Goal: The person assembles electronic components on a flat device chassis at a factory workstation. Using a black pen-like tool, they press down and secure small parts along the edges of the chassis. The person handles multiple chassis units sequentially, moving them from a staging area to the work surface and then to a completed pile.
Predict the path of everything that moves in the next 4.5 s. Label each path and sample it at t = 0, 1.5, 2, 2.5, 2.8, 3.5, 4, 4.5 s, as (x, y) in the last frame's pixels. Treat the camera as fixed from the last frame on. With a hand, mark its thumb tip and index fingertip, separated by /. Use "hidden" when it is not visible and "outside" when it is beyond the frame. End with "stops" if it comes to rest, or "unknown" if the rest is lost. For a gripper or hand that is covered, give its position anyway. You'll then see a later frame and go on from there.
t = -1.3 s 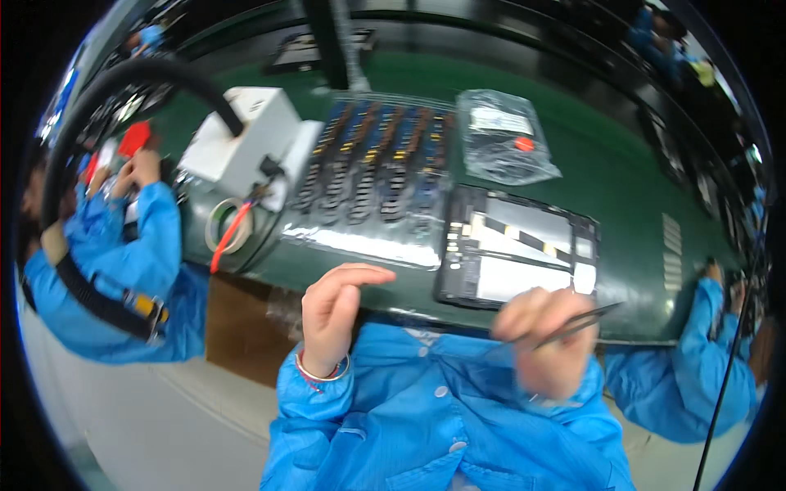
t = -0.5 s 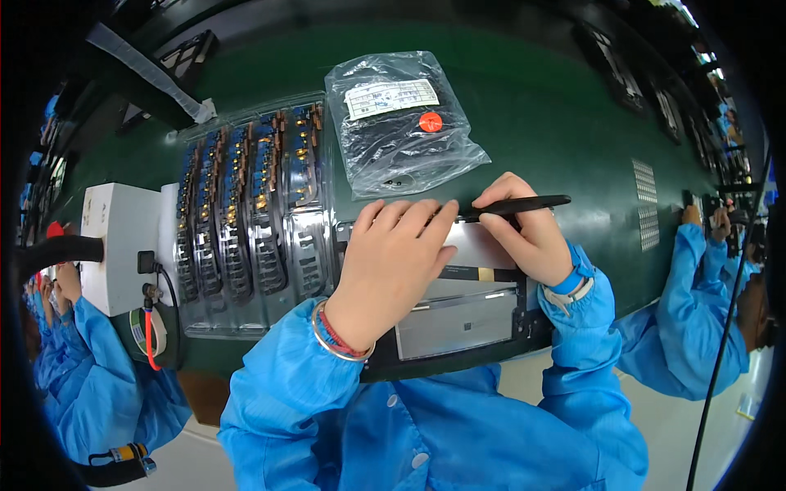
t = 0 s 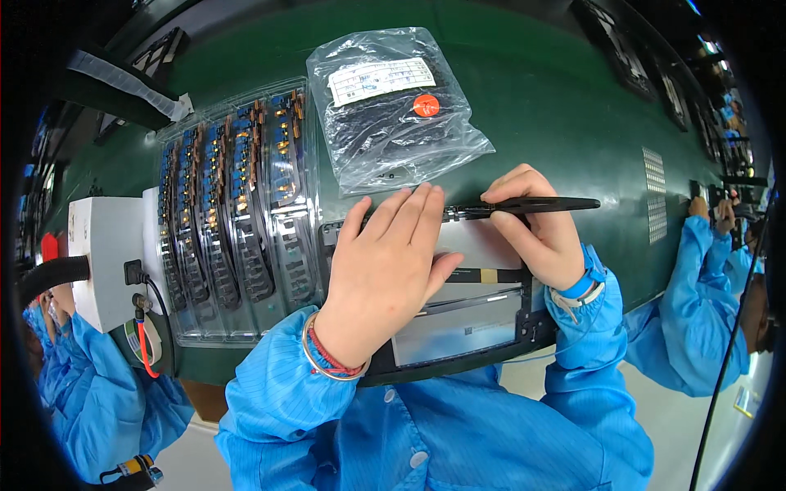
black tweezers: (531, 205) (522, 209) (589, 182) (604, 367) (586, 412) (537, 363) (496, 413) (444, 455)
flex cable with small blue circuit board: hidden hidden hidden hidden hidden (460, 360) (439, 361) (383, 424)
left hand: (446, 257)/(437, 189) (444, 253)/(439, 188) (441, 255)/(437, 191) (274, 144)/(277, 119) (277, 96)/(276, 90) (416, 431)/(426, 433) (416, 396)/(427, 395) (339, 428)/(348, 443)
right hand: (495, 215)/(488, 201) (491, 218)/(484, 202) (544, 195)/(533, 195) (571, 330)/(572, 324) (562, 382)/(545, 368) (460, 364)/(449, 346) (434, 387)/(434, 377) (399, 424)/(391, 426)

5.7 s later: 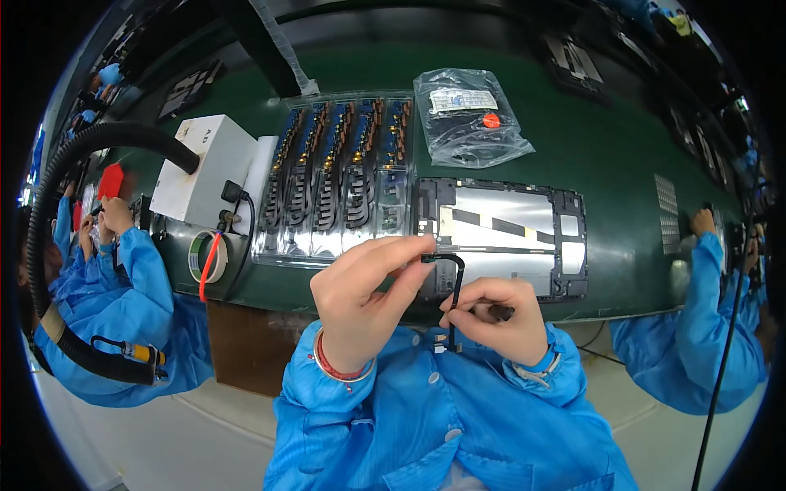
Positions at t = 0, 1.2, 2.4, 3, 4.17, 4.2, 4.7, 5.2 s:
black tweezers: (494, 312) (513, 340) (586, 325) (545, 215) (602, 211) (608, 211) (606, 206) (593, 216)
flex cable with small blue circuit board: (458, 273) (454, 265) hidden (514, 187) (538, 189) (542, 191) (553, 198) (546, 197)
left hand: (423, 262)/(420, 228) (442, 266)/(439, 252) (377, 224)/(376, 216) (495, 200)/(504, 167) (497, 204)/(525, 170) (500, 206)/(527, 173) (498, 217)/(523, 182) (483, 233)/(506, 203)
right hand: (452, 318)/(447, 309) (445, 293)/(458, 273) (534, 306)/(544, 294) (535, 193)/(535, 183) (572, 194)/(568, 176) (583, 199)/(579, 179) (588, 199)/(590, 189) (576, 214)/(579, 196)

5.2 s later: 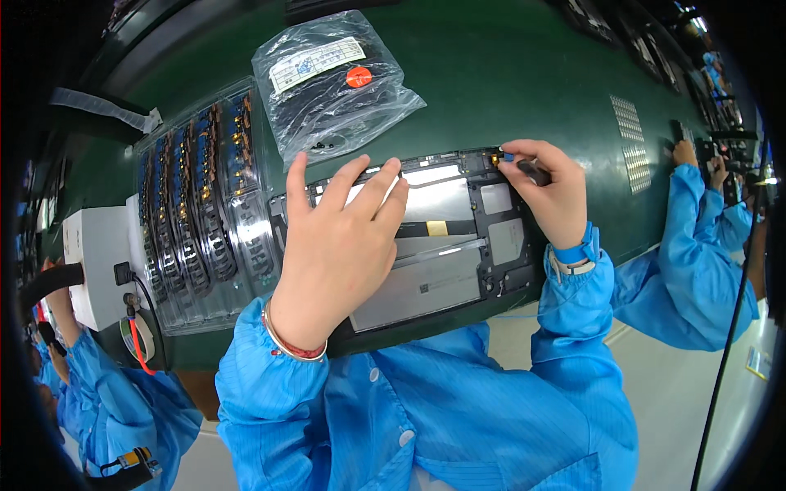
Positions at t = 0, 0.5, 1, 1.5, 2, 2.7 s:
black tweezers: (531, 169) (517, 169) (559, 157) (440, 189) (435, 206) (446, 208)
black and silver tablet chassis: (405, 245) (405, 245) (405, 245) (405, 245) (402, 243) (405, 266)
flex cable with small blue circuit board: (457, 161) (454, 159) (460, 160) (412, 174) (415, 173) (417, 200)
left hand: (375, 233)/(397, 187) (392, 217)/(406, 198) (397, 229)/(418, 205) (402, 404)/(425, 392) (412, 401)/(441, 388) (394, 347)/(421, 316)
right hand: (507, 169)/(507, 145) (503, 169)/(503, 148) (528, 148)/(523, 113) (450, 179)/(411, 156) (458, 189)/(418, 156) (448, 202)/(414, 185)

